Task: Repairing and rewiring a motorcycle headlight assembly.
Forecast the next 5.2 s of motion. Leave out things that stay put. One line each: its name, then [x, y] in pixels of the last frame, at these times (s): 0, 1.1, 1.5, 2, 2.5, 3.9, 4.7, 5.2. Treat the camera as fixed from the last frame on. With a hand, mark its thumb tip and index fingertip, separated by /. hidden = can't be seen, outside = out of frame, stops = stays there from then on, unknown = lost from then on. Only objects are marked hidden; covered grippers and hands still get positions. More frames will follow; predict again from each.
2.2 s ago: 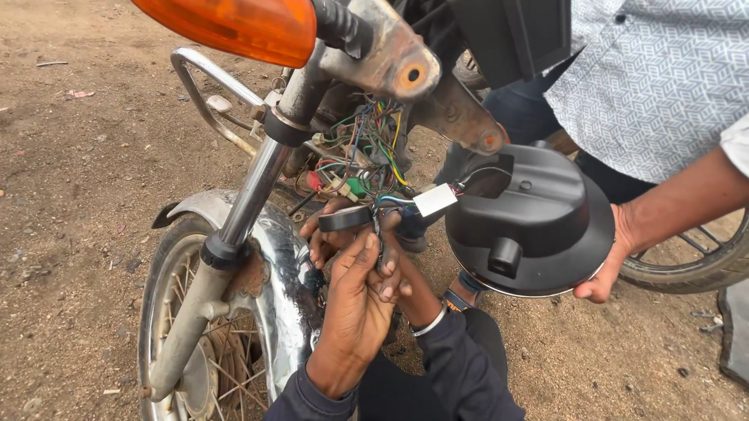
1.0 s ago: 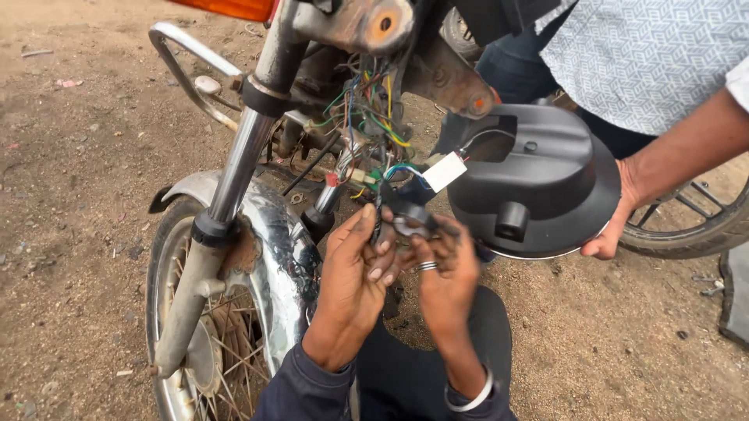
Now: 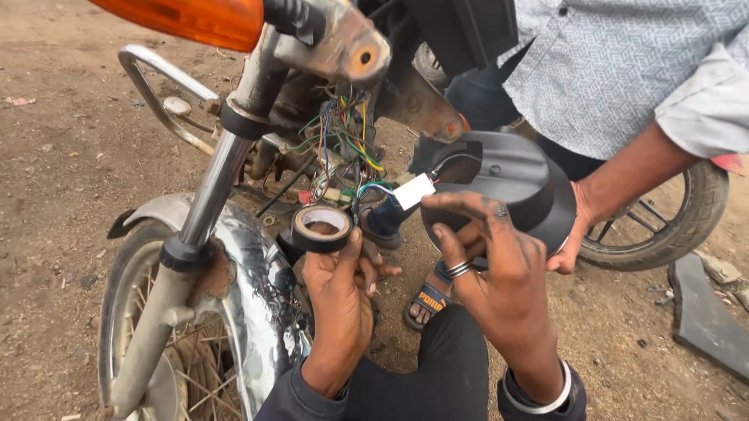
roll of black electrical tape: [321, 228] [389, 234] [331, 221] hidden hidden [407, 221] [417, 257] [436, 278]
black taped wire bundle: [356, 228] [370, 240] [360, 243] hidden hidden [382, 234] [397, 232] [406, 221]
left hand: [352, 231]/[359, 223] [364, 234]/[378, 261] [345, 245]/[368, 262] [360, 251]/[370, 252] [366, 257]/[338, 234] [374, 237]/[390, 241] [425, 234]/[390, 238] [428, 223]/[409, 219]
right hand: [436, 232]/[441, 198] [378, 245]/[380, 230] [358, 237]/[346, 226] [315, 227]/[317, 213] [267, 238]/[258, 226] [414, 251]/[417, 224] [417, 267]/[414, 261] [438, 288]/[432, 283]

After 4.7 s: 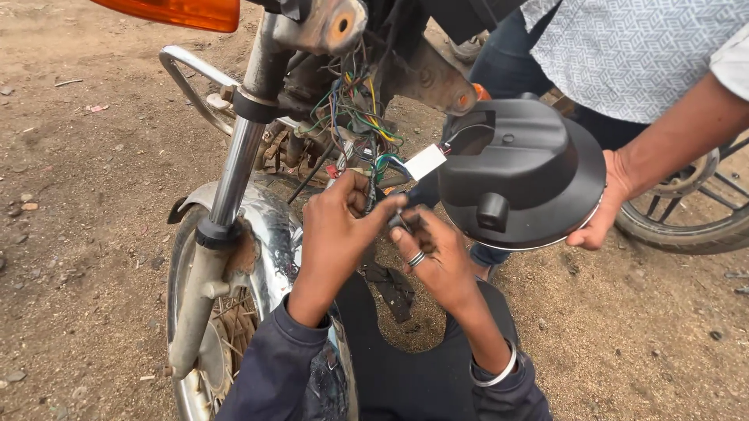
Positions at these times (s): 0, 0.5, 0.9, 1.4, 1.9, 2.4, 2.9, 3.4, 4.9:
roll of black electrical tape: [399, 222] [409, 239] [466, 291] [517, 338] [530, 352] [522, 352] [507, 333] [503, 334] [421, 253]
black taped wire bundle: [372, 196] [368, 184] [355, 185] [356, 183] [348, 176] [345, 162] [363, 197] [368, 178] [377, 207]
left hand: [399, 198]/[367, 203] [396, 185]/[381, 183] [372, 174]/[363, 173] [365, 184]/[347, 173] [359, 179]/[344, 173] [340, 161]/[342, 144] [399, 187]/[394, 165] [380, 179]/[389, 167] [398, 262]/[395, 244]
right hand: [397, 232]/[398, 227] [409, 247]/[407, 244] [475, 344]/[469, 334] [533, 348]/[520, 343] [541, 359]/[531, 355] [533, 360]/[522, 358] [517, 341]/[511, 338] [506, 346]/[507, 339] [421, 274]/[420, 261]

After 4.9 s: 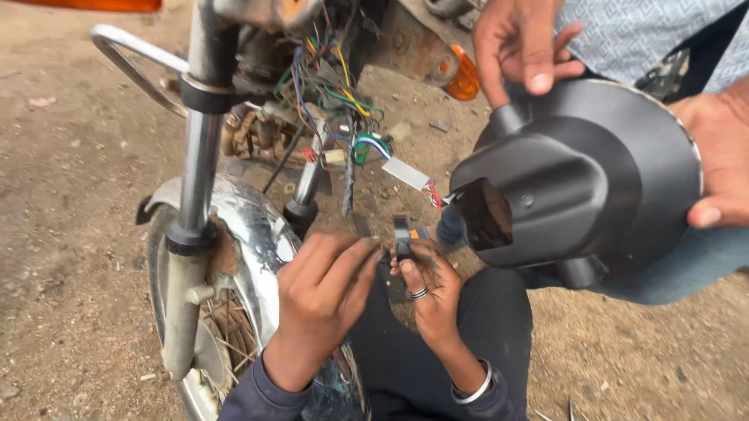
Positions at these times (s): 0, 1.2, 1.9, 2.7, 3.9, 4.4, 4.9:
roll of black electrical tape: [403, 240] [406, 258] [395, 256] [420, 279] [401, 187] [391, 206] [469, 335]
left hand: [375, 258]/[368, 239] [386, 286]/[388, 266] [384, 314]/[377, 307] [393, 313]/[374, 307] [341, 254]/[346, 277] [345, 273]/[356, 284] [392, 355]/[368, 368]
right hand: [405, 264]/[402, 249] [407, 286]/[409, 269] [388, 279]/[403, 256] [414, 310]/[414, 278] [396, 167]/[379, 158] [374, 190]/[382, 181] [468, 322]/[478, 319]

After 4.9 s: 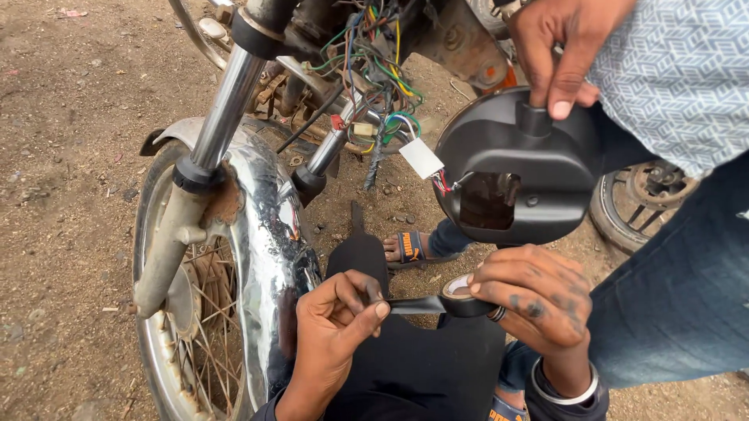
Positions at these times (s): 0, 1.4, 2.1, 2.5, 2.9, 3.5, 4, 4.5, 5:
roll of black electrical tape: [467, 296] [484, 296] [474, 345] [432, 345] [416, 332] [444, 311] [452, 283] [456, 272] [455, 288]
round black headlight with chrome rim: [518, 167] [518, 167] [518, 167] [518, 167] [518, 167] [572, 201] [559, 192] [561, 181] [539, 161]
small white wired circuit board: [421, 158] [421, 158] [421, 158] [438, 146] [432, 149] [422, 154] hidden hidden hidden
left hand: [383, 306]/[358, 314] [455, 317]/[451, 281] [403, 305]/[406, 287] [412, 141]/[438, 117] [448, 130]/[446, 127] [438, 124]/[431, 129] [421, 137]/[421, 137] [412, 136]/[417, 127] [410, 137]/[420, 128]
right hand: [468, 285]/[480, 282] [483, 295]/[481, 275] [478, 341]/[477, 324] [446, 338]/[436, 318] [428, 329]/[416, 314] [458, 303]/[445, 287] [460, 265]/[450, 245] [483, 260]/[476, 244] [474, 289]/[461, 267]

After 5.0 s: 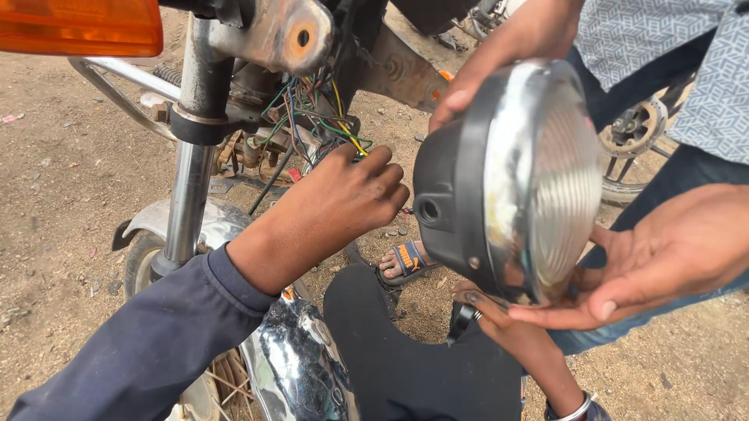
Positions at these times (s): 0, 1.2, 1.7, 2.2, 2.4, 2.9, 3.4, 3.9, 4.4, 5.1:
roll of black electrical tape: [461, 322] hidden hidden hidden hidden hidden hidden [468, 194] [440, 168] [448, 164]
round black headlight with chrome rim: [510, 184] [528, 288] [594, 349] [593, 335] [582, 344] [597, 294] [564, 261] [598, 243] stops
small white wired circuit board: hidden [382, 209] [382, 209] [382, 209] [382, 209] [382, 209] [399, 179] [409, 160] [417, 186] [421, 191]
left hand: [371, 201]/[379, 190] [531, 381]/[471, 276] outside outside/[493, 396] outside/[484, 414] [436, 371]/[438, 354] [409, 188]/[410, 179] [414, 184]/[406, 186] [419, 199]/[414, 199] [403, 219]/[412, 218]

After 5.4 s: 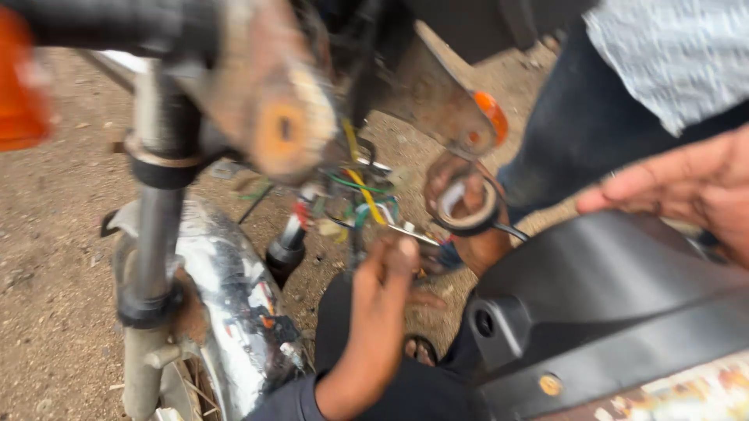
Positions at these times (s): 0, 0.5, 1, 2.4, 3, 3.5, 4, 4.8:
roll of black electrical tape: [466, 205] [606, 263] [639, 279] [496, 225] [458, 184] [436, 193] [425, 193] [418, 189]
small white wired circuit board: [413, 234] [383, 236] [394, 241] [397, 249] [425, 249] [404, 263] [420, 257] [410, 242]
left hand: [406, 245]/[422, 239] [398, 241]/[412, 235] [405, 247]/[424, 245] [388, 249]/[407, 244] [406, 257]/[408, 251] [454, 388]/[439, 378] [371, 255]/[372, 234] [352, 262]/[353, 245]
right hand: [679, 192]/[628, 191] outside/[667, 324] [747, 220]/[702, 378] outside/[650, 165] [528, 177]/[509, 181] [631, 189]/[583, 211] [411, 207]/[416, 179] [618, 135]/[582, 132]

